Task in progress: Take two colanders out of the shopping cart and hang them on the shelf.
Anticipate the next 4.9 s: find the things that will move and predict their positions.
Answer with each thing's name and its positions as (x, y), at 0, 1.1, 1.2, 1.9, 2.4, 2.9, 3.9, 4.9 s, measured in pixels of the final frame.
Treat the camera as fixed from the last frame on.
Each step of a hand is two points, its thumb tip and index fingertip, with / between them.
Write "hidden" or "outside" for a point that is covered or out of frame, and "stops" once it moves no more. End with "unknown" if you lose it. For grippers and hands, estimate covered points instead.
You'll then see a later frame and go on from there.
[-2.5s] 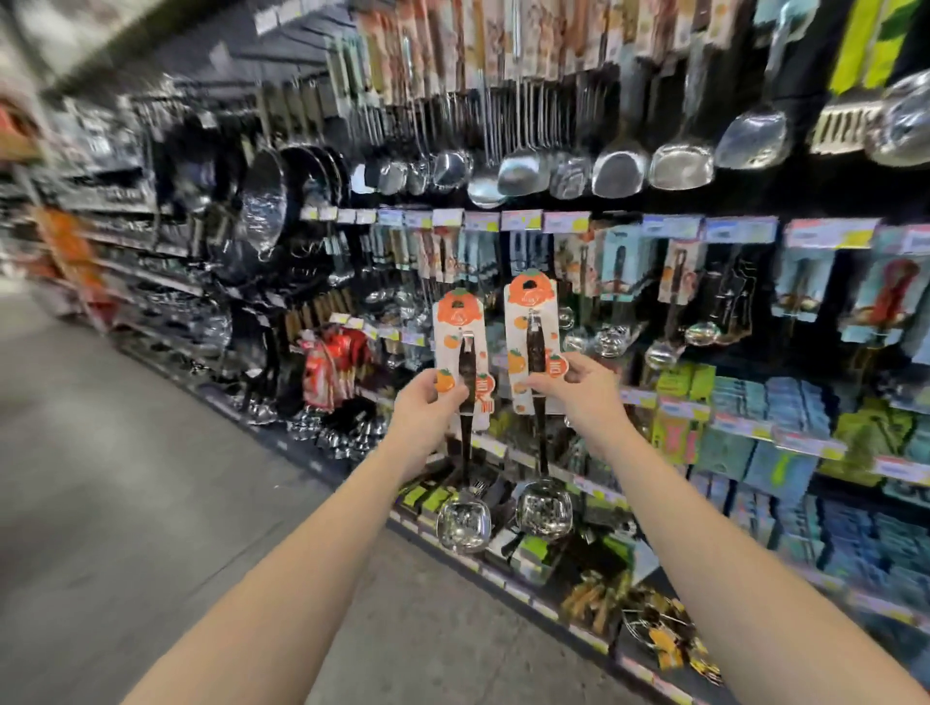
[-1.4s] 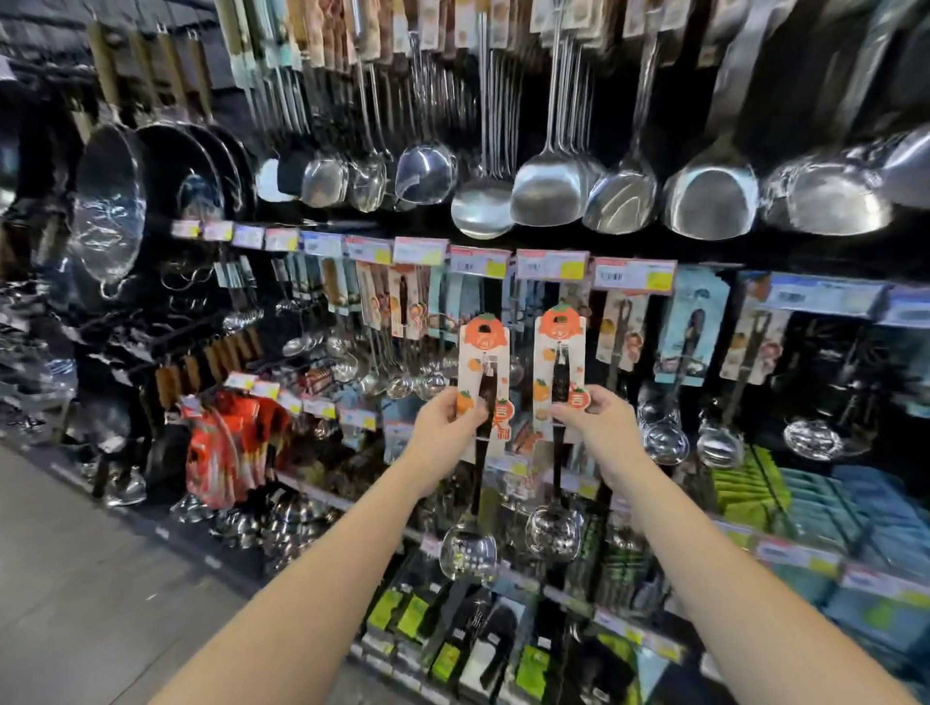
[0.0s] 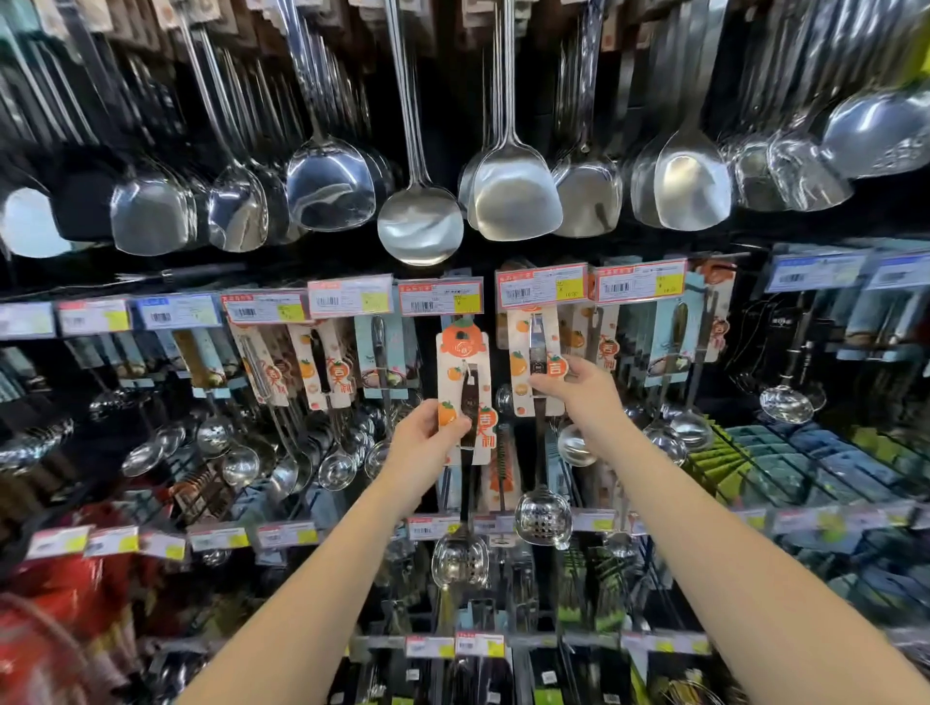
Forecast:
steel colander ladle with orange card: (539, 411) (534, 357) (540, 356) hidden hidden hidden hidden hidden
steel colander ladle with orange card: (465, 456) (506, 440) (510, 437) (535, 404) (540, 405) (521, 372) (528, 378) hidden
left hand: (465, 420)/(470, 416) (505, 412)/(504, 414) (508, 409)/(506, 415) (537, 406)/(537, 400) (538, 395)/(534, 386) (518, 391)/(486, 364) (805, 556)/(798, 514) outside
right hand: (531, 382)/(539, 367) (538, 377)/(535, 361) (550, 372)/(538, 360) (537, 377)/(533, 353) (541, 355)/(537, 335) (523, 345)/(524, 338) (898, 600)/(910, 558) outside

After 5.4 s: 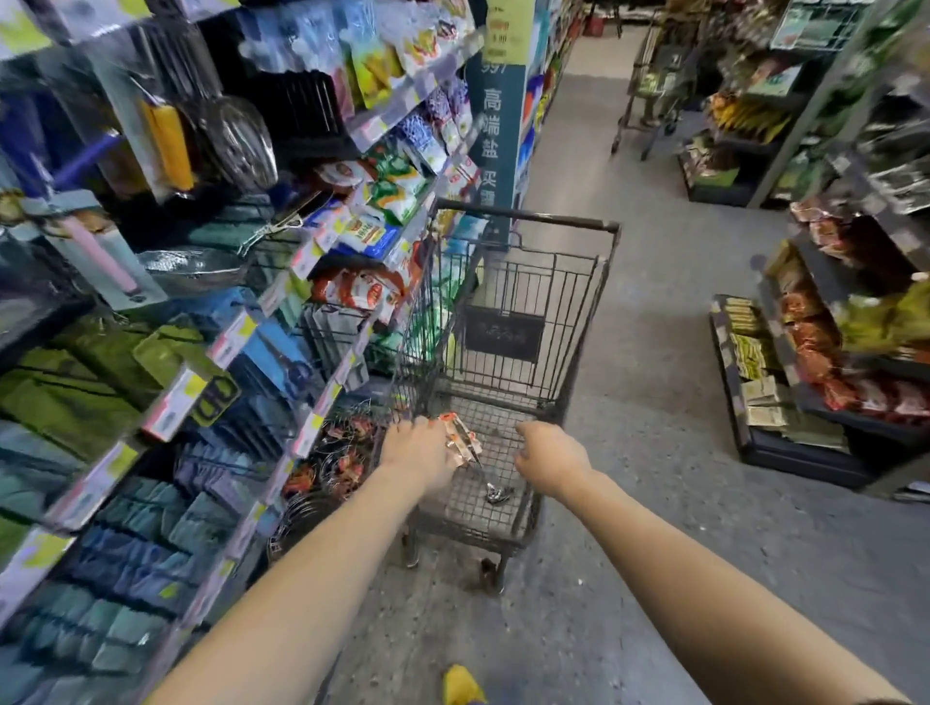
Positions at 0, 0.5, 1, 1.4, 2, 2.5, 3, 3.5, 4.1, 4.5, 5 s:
steel colander ladle with orange card: (477, 459) (477, 459) (477, 459) (477, 459) (473, 444) (481, 384) (478, 339) (427, 376) outside hidden hidden
steel colander ladle with orange card: (468, 464) (468, 464) (468, 464) (468, 464) (460, 455) (455, 416) (427, 370) (377, 439) outside hidden hidden
left hand: (450, 452)/(435, 428) (437, 406)/(423, 393) (453, 395)/(439, 400) (448, 437)/(441, 443) (461, 439)/(454, 446) (450, 406)/(448, 402) (417, 353)/(416, 348) (352, 417)/(350, 419) outside unknown
right hand: (522, 453)/(518, 431) (496, 398)/(489, 390) (492, 388)/(491, 391) (484, 420)/(486, 422) (466, 439)/(467, 433) (472, 382)/(475, 379) (468, 341)/(468, 334) (410, 379)/(411, 377) outside unknown

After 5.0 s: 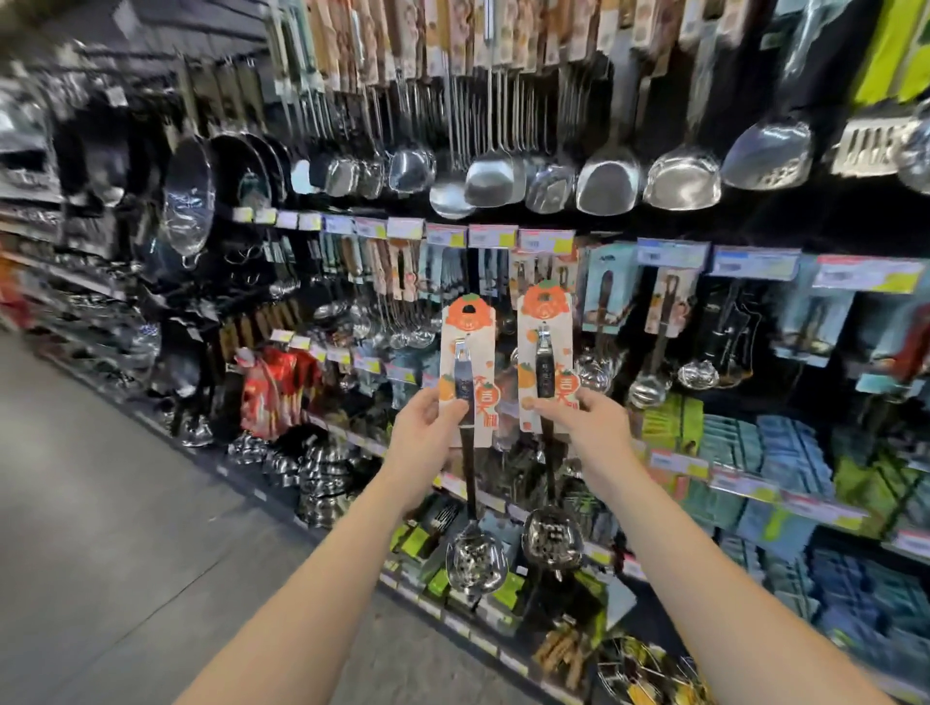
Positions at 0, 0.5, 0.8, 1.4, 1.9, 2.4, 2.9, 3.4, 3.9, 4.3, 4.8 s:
steel colander ladle with orange card: (548, 424) (493, 359) (491, 345) (476, 324) (488, 320) (510, 312) (527, 312) hidden hidden hidden hidden
steel colander ladle with orange card: (468, 443) (438, 368) (438, 349) (434, 334) (440, 329) (450, 325) (462, 325) (476, 325) (481, 317) (484, 314) (498, 317)
left hand: (467, 394)/(457, 392) (439, 338)/(442, 337) (443, 326)/(445, 321) (446, 318)/(450, 317) (451, 315)/(456, 312) (458, 311)/(464, 307) (471, 310)/(476, 305) (486, 310)/(488, 306) (486, 330)/(487, 325) (488, 323)/(488, 318) (502, 316)/(501, 315)
right hand: (523, 392)/(553, 378) (482, 341)/(498, 341) (483, 331)/(491, 331) (474, 310)/(479, 310) (489, 307)/(490, 302) (498, 291)/(524, 295) (514, 315)/(534, 323) (490, 309)/(496, 303) (494, 304)/(495, 293) (494, 293)/(497, 284) (510, 287)/(520, 294)

